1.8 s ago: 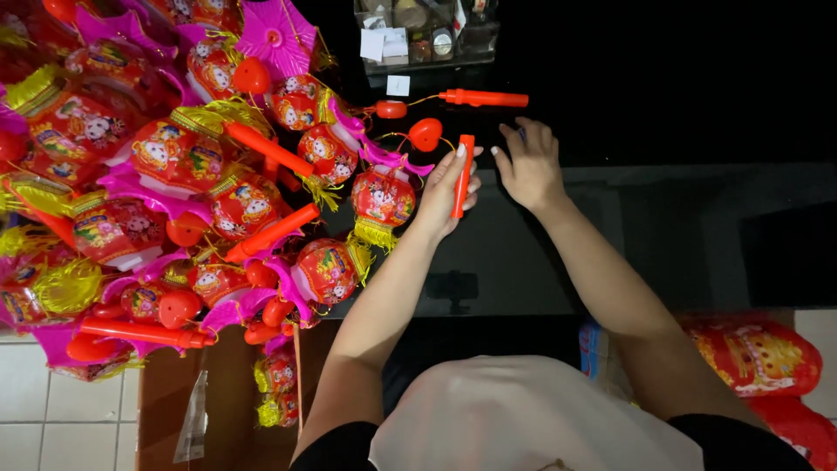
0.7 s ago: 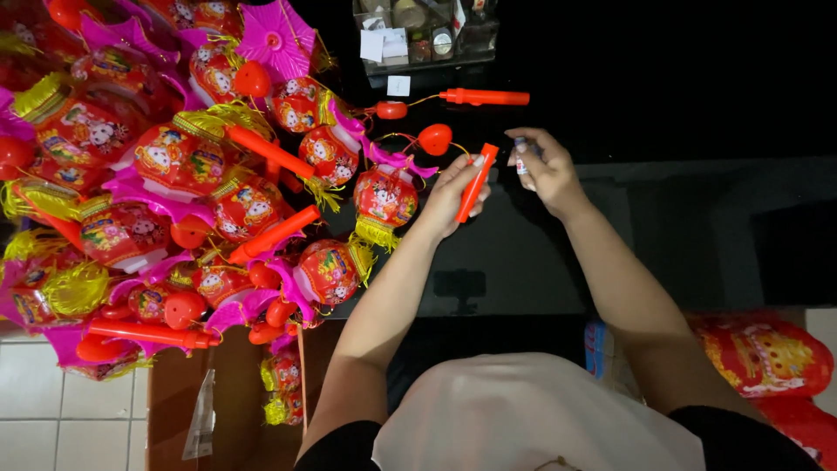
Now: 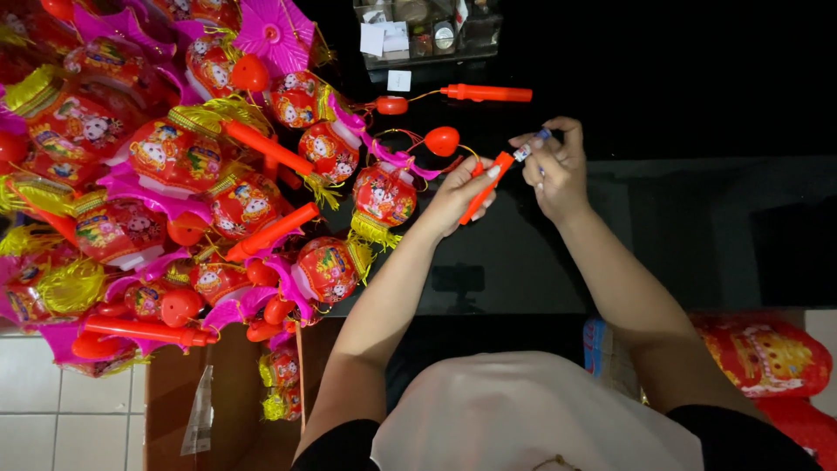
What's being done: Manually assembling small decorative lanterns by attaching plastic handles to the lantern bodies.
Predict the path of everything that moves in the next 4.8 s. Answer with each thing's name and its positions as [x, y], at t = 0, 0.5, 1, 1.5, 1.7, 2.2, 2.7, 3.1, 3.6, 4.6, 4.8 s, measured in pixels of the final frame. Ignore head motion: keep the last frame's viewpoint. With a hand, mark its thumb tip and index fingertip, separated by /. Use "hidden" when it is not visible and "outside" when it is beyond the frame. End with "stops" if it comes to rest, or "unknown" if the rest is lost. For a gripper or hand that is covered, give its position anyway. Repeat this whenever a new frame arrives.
red plastic handle tube: [487, 188] [490, 190] [486, 186] [489, 187] [488, 187] [490, 189] [490, 190] [476, 176] [515, 150] [504, 158] [506, 158]
blue and white battery: hidden hidden [529, 165] [533, 149] [531, 148] [534, 148] [521, 154] [485, 139] [531, 116] hidden hidden
left hand: [494, 174]/[500, 171] [502, 183]/[504, 176] [495, 173]/[499, 169] [498, 176]/[500, 173] [497, 176]/[500, 173] [501, 179]/[503, 174] [502, 181]/[504, 175] [478, 159]/[478, 152] [472, 145]/[472, 136] [480, 131]/[475, 121] [489, 134]/[477, 120]
right hand: [535, 139]/[545, 126] [535, 141]/[547, 130] [528, 150]/[518, 134] [534, 136]/[544, 123] [537, 137]/[547, 128] [541, 138]/[559, 129] [521, 155]/[536, 143] [488, 178]/[498, 150] [513, 149]/[506, 137] [496, 159]/[500, 140] [498, 158]/[502, 141]

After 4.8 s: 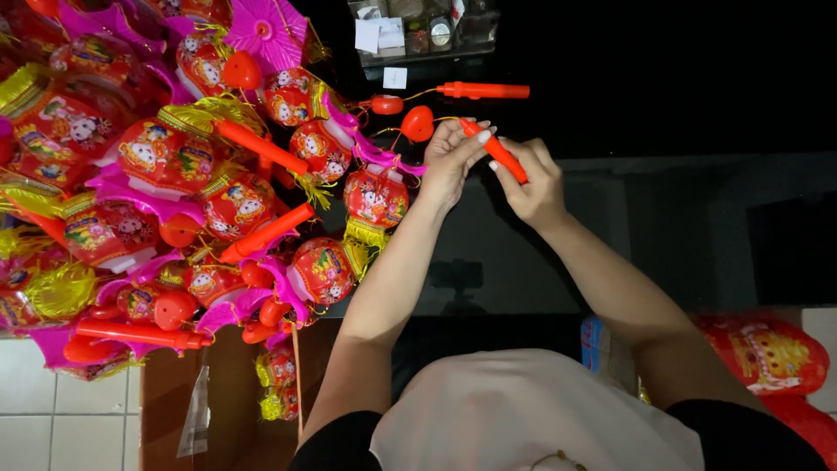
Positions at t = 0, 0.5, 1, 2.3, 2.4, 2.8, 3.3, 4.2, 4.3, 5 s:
red plastic handle tube: [504, 158] [512, 175] [511, 178] [509, 178] [508, 177] [519, 183] [506, 172] [508, 173] [511, 172] [532, 154]
left hand: [487, 134]/[474, 119] [488, 142]/[485, 122] [489, 143]/[489, 119] [492, 142]/[496, 128] [492, 144]/[495, 128] [494, 146]/[504, 127] [493, 142]/[494, 127] [501, 147]/[500, 131] [496, 144]/[502, 129] [476, 186]/[460, 157]
right hand: [496, 159]/[500, 141] [511, 155]/[488, 164] [508, 151]/[495, 177] [498, 167]/[496, 154] [500, 167]/[498, 156] [517, 148]/[495, 179] [502, 164]/[495, 155] [502, 159]/[489, 155] [505, 157]/[493, 149] [527, 143]/[515, 141]

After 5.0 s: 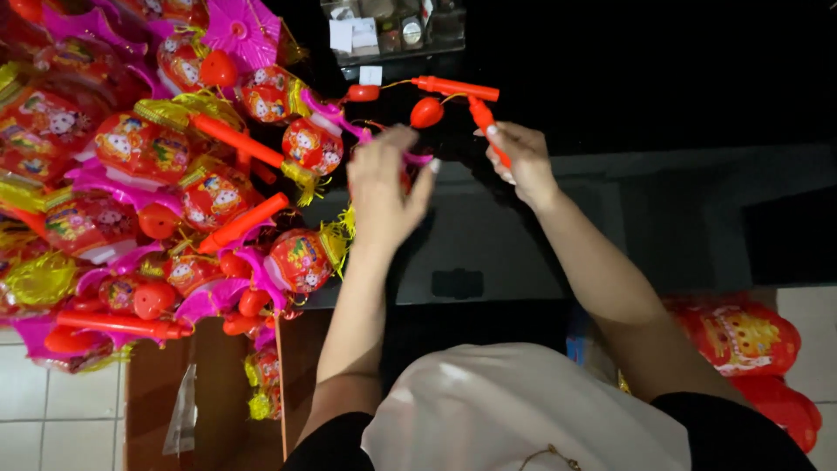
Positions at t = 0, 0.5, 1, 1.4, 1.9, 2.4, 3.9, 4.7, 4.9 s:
red plastic handle tube: [496, 140] [500, 146] [489, 193] [488, 198] [504, 185] [484, 207] [489, 173] [496, 161] [486, 163]
red lantern with pink roof: [379, 181] [389, 180] [439, 195] [444, 201] [441, 209] [411, 243] [379, 181] [296, 139] [296, 139]
left hand: [435, 166]/[418, 137] [423, 187]/[348, 135] [425, 202]/[440, 175] [437, 218]/[448, 176] [446, 244]/[427, 182] [422, 257]/[429, 270] [418, 195]/[377, 178] [472, 144]/[484, 135] [462, 136]/[479, 125]
right hand: [489, 129]/[480, 128] [489, 128]/[485, 120] [498, 170]/[480, 164] [489, 178]/[479, 169] [484, 202]/[491, 185] [489, 260]/[474, 248] [486, 146]/[463, 148] [493, 146]/[479, 146] [484, 151]/[470, 151]

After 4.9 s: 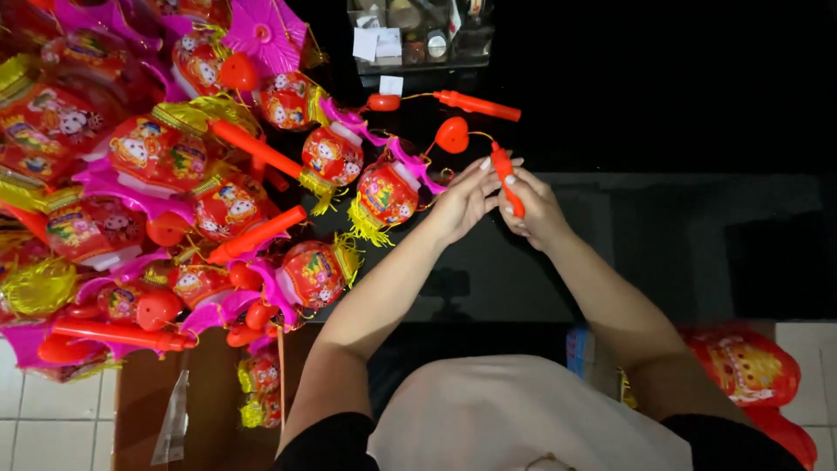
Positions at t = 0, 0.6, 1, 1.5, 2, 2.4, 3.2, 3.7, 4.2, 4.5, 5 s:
left hand: [490, 161]/[506, 150] [499, 169]/[508, 156] [478, 157]/[488, 146] [479, 157]/[486, 148] [478, 157]/[486, 148] [474, 150]/[482, 149] [475, 154]/[485, 148] [464, 151]/[480, 139] [466, 145]/[480, 156] [471, 153]/[489, 145] [471, 142]/[484, 165]
right hand: [509, 176]/[494, 175] [503, 182]/[492, 189] [503, 187]/[495, 203] [510, 180]/[500, 196] [521, 180]/[521, 197] [507, 185]/[522, 178] [509, 182]/[515, 194] [501, 189]/[516, 181] [502, 193]/[515, 190] [509, 188]/[520, 187] [496, 198]/[508, 190]

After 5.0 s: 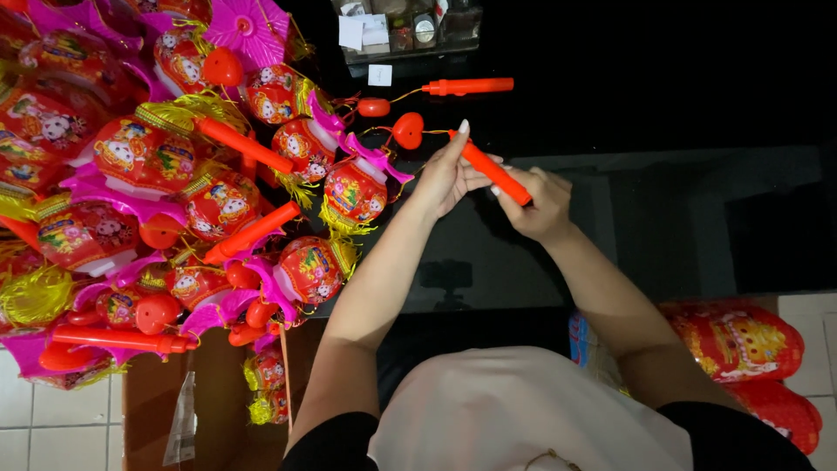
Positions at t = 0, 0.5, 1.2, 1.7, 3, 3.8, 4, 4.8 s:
red plastic handle tube: [498, 177] [475, 202] [571, 154] [492, 172] [531, 136] [486, 180] [491, 180] [495, 169]
blue and white battery: hidden hidden [479, 176] hidden [476, 127] stops
blue and white battery: hidden [456, 154] [480, 189] [478, 168] [499, 134] stops
left hand: [466, 127]/[481, 150] [450, 128]/[471, 133] [486, 149]/[509, 159] [471, 149]/[485, 144] [475, 148]/[479, 137] [453, 136]/[458, 132] [456, 140]/[459, 133] [456, 137]/[458, 126]
right hand: [495, 182]/[506, 174] [492, 217]/[473, 198] [593, 130]/[568, 143] [474, 181]/[488, 155] [525, 120]/[518, 116] [473, 174]/[474, 168] [476, 172]/[482, 165] [485, 169]/[498, 164]

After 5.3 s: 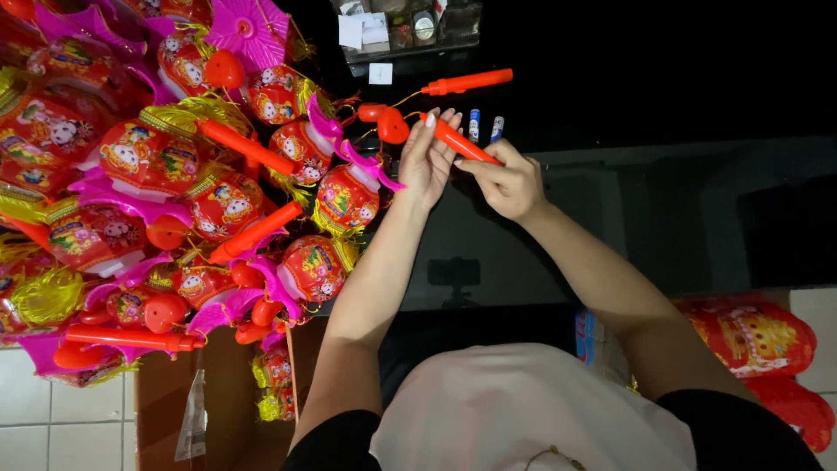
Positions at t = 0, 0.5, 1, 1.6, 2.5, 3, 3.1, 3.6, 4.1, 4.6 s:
left hand: [434, 120]/[438, 110] [443, 122]/[444, 109] [457, 129]/[456, 113] stops
right hand: [475, 162]/[461, 164] [473, 167]/[458, 150] [466, 168]/[478, 139] [465, 168]/[479, 137] [479, 150]/[471, 152] [483, 149]/[472, 149] [482, 147]/[473, 145] [480, 150]/[472, 140] [469, 163]/[478, 144] [476, 155]/[466, 151]

